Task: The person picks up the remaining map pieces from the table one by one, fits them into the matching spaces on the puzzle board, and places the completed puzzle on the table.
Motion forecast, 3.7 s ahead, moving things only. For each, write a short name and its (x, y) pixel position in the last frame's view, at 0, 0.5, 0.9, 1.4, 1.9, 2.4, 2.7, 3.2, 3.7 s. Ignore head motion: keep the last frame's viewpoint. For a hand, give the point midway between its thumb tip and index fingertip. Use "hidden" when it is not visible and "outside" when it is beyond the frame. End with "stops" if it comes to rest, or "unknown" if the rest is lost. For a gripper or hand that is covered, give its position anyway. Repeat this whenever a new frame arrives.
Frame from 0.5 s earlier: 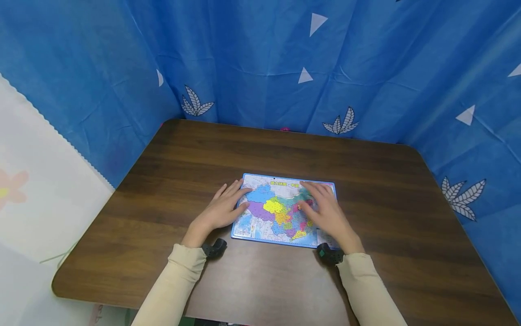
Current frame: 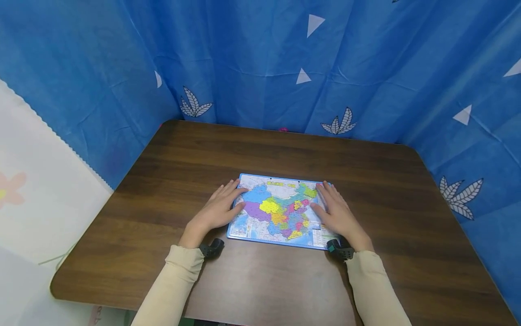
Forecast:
China map puzzle board: (282, 210) (272, 211) (271, 212) (269, 212) (266, 211) hidden hidden hidden (274, 214)
light blue map piece: hidden hidden hidden (320, 200) (325, 197) (317, 198) (320, 197) (313, 198) (303, 202)
right hand: (315, 196) (306, 201) (319, 196) (321, 202) (324, 201) (317, 200) (319, 199) (313, 199) (304, 205)

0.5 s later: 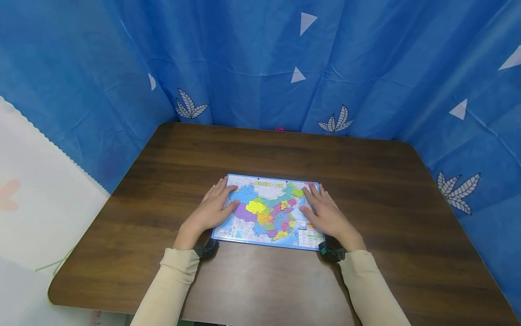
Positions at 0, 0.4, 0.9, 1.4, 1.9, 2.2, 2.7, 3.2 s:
light blue map piece: hidden hidden (317, 199) (322, 196) (314, 196) (317, 196) (309, 197) (299, 201)
right hand: (303, 200) (316, 194) (318, 201) (321, 200) (314, 199) (316, 198) (310, 197) (301, 205)

